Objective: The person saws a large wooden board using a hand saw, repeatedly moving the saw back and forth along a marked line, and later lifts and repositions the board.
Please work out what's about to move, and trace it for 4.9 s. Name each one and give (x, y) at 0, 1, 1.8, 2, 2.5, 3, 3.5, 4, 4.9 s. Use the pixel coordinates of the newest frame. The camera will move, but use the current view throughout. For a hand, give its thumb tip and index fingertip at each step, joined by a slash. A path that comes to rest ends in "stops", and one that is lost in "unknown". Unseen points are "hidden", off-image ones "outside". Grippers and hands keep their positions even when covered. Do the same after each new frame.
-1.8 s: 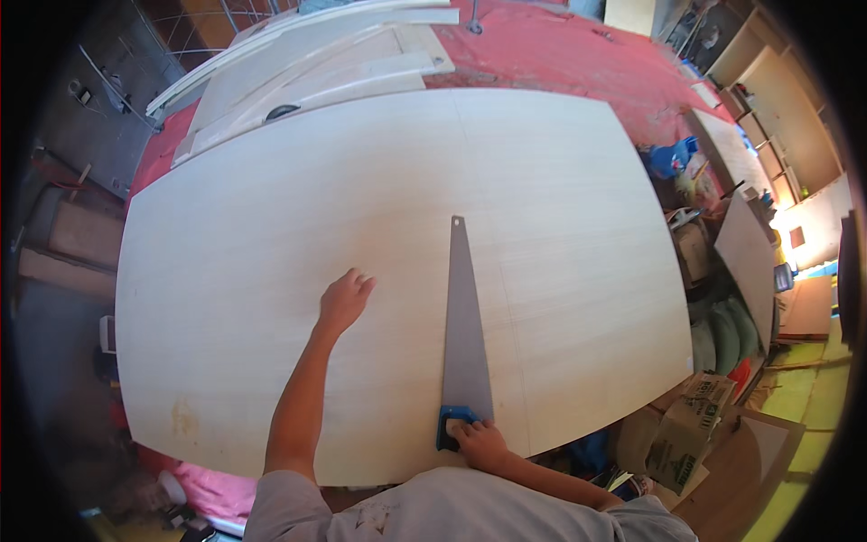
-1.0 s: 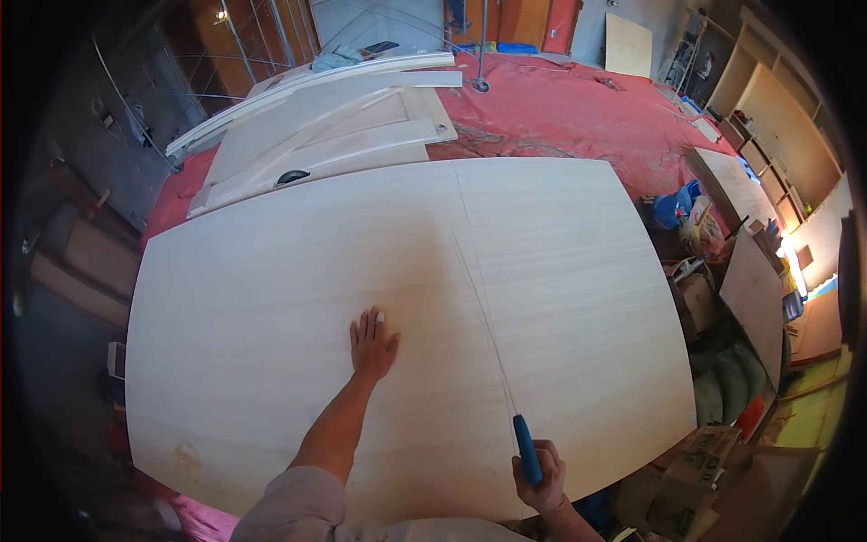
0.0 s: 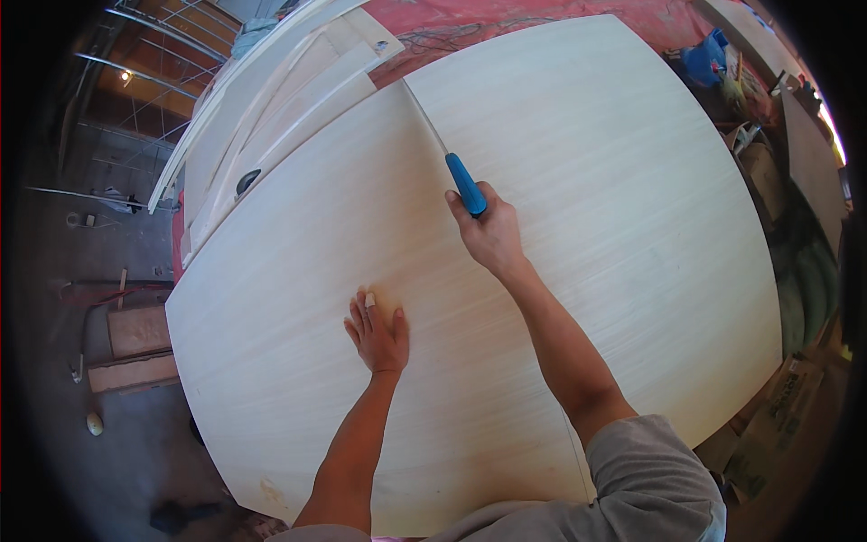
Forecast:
hand saw with blue handle: (442, 144) (442, 147) (441, 148) (436, 147) (434, 144) (429, 146) (423, 138) (420, 135) (412, 130)
right hand: (450, 194)/(467, 210) (451, 198)/(468, 211) (452, 201)/(467, 213) (443, 200)/(459, 210) (440, 204)/(456, 203) (446, 224)/(451, 209) (442, 210)/(445, 196) (437, 195)/(450, 193) (437, 178)/(450, 181)

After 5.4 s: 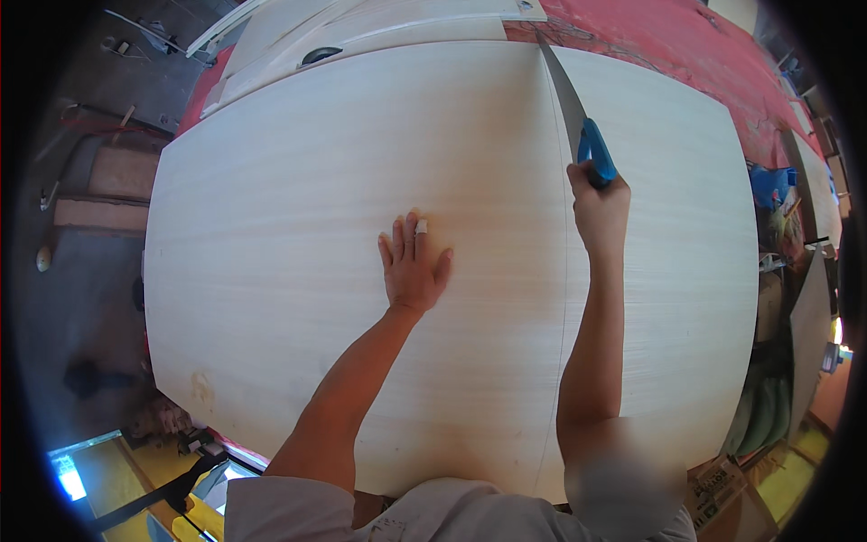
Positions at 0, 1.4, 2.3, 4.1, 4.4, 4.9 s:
hand saw with blue handle: (573, 110) (579, 101) (588, 85) (580, 95) (572, 126) (577, 113)
right hand: (574, 168)/(577, 175) (568, 156)/(573, 165) (581, 129)/(585, 141) (567, 156)/(571, 165) (568, 178)/(572, 186) (569, 165)/(573, 170)

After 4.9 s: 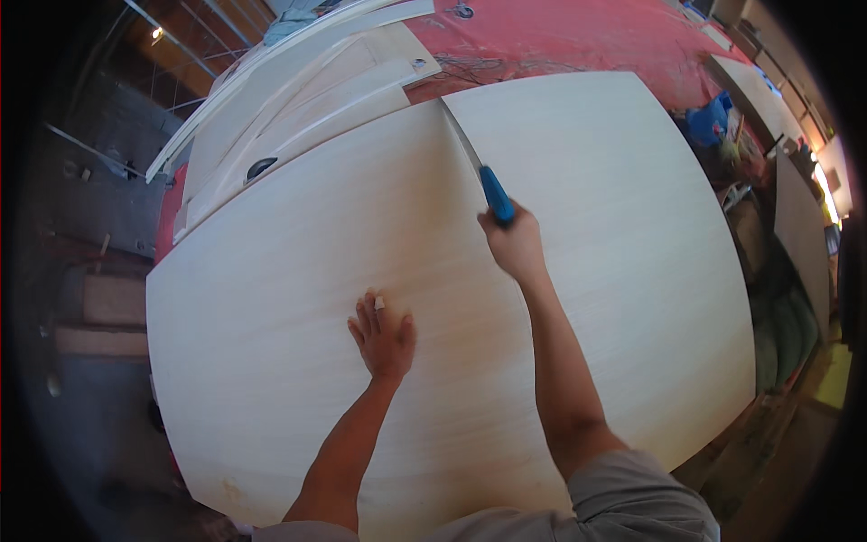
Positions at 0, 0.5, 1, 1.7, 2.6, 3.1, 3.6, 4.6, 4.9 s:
hand saw with blue handle: (474, 157) (480, 126) (477, 132) (472, 130) (473, 128) (462, 154) (478, 182) (455, 124) (462, 138)
right hand: (482, 207)/(490, 209) (475, 188)/(480, 185) (475, 197)/(480, 196) (478, 185)/(486, 191) (484, 177)/(492, 185) (480, 203)/(488, 211) (488, 228)/(498, 237) (464, 127)/(488, 122) (486, 163)/(493, 142)

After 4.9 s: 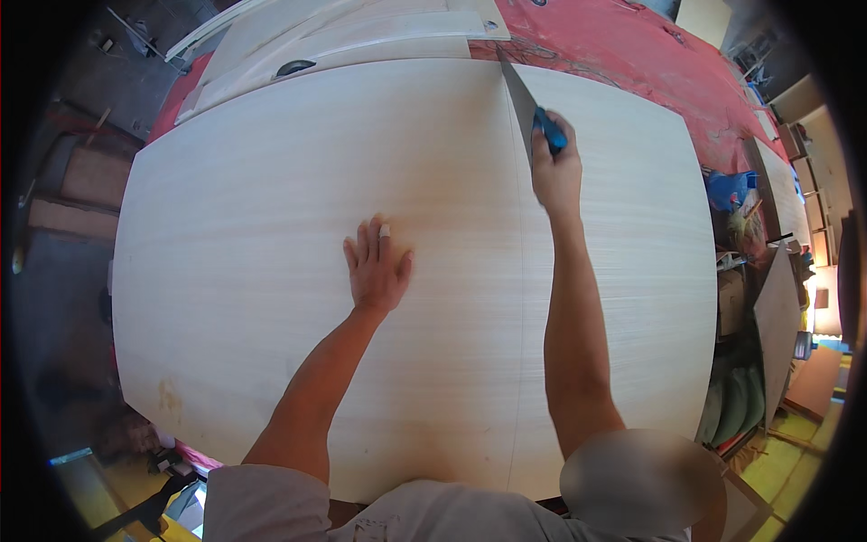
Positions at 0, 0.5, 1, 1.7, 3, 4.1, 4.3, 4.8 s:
hand saw with blue handle: (523, 103) (526, 91) (523, 111) (524, 122) (521, 97) (519, 102) (511, 75) (529, 115)
right hand: (537, 134)/(548, 119) (535, 104)/(549, 88) (544, 117)/(553, 102) (547, 152)/(556, 131) (546, 115)/(553, 93) (549, 120)/(554, 99) (526, 77)/(532, 68) (569, 134)/(573, 108)

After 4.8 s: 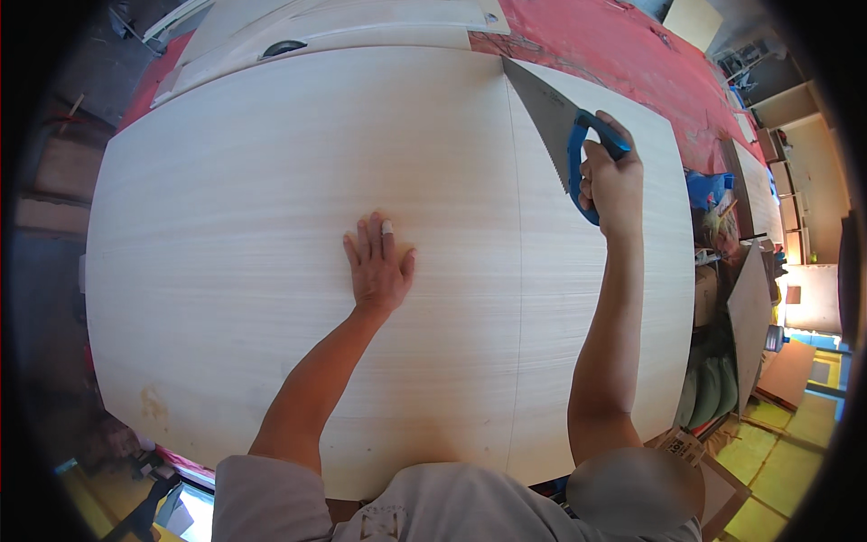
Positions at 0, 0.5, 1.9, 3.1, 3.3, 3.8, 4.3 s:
hand saw with blue handle: (553, 119) (520, 66) (518, 68) (519, 85) (513, 68) (524, 83) (540, 120)
left hand: (411, 252)/(384, 224) (409, 253)/(383, 224) (457, 161)/(437, 136) stops
right hand: (593, 143)/(595, 117) (524, 49)/(536, 54) (548, 59)/(547, 72) (571, 79)/(567, 90) (542, 59)/(543, 69) (565, 76)/(564, 90) (594, 125)/(588, 136)

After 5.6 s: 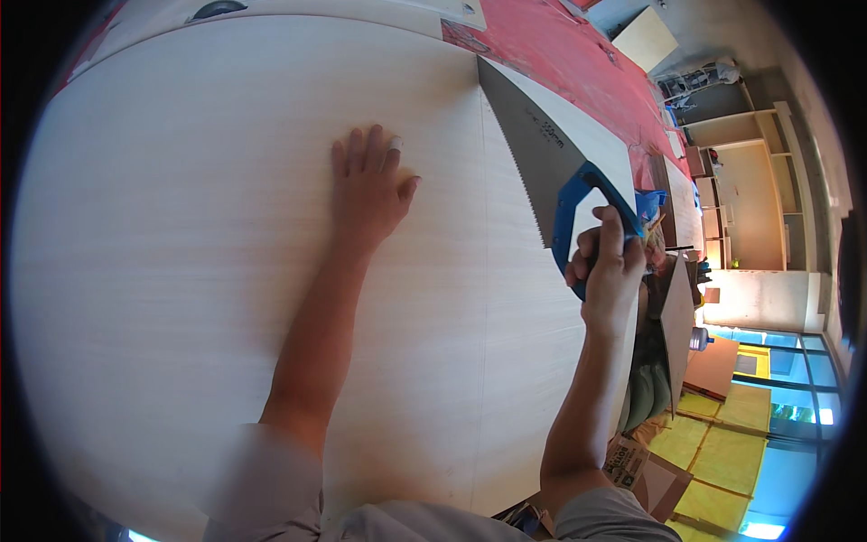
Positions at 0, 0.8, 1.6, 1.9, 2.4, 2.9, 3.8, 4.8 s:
hand saw with blue handle: (540, 153) (510, 97) (510, 90) (546, 155) (538, 138) (508, 91) (542, 163) (502, 86)
left hand: (414, 175)/(394, 138) (421, 173)/(403, 138) (417, 171)/(400, 136) (405, 173)/(386, 138) (411, 170)/(395, 133) (416, 169)/(401, 135) (399, 164)/(385, 129) (419, 170)/(408, 135)
right hand: (610, 198)/(590, 205) (568, 111)/(557, 125) (548, 84)/(544, 96) (617, 179)/(599, 193) (603, 160)/(590, 175) (555, 101)/(546, 117) (609, 210)/(592, 223) (551, 97)/(543, 113)

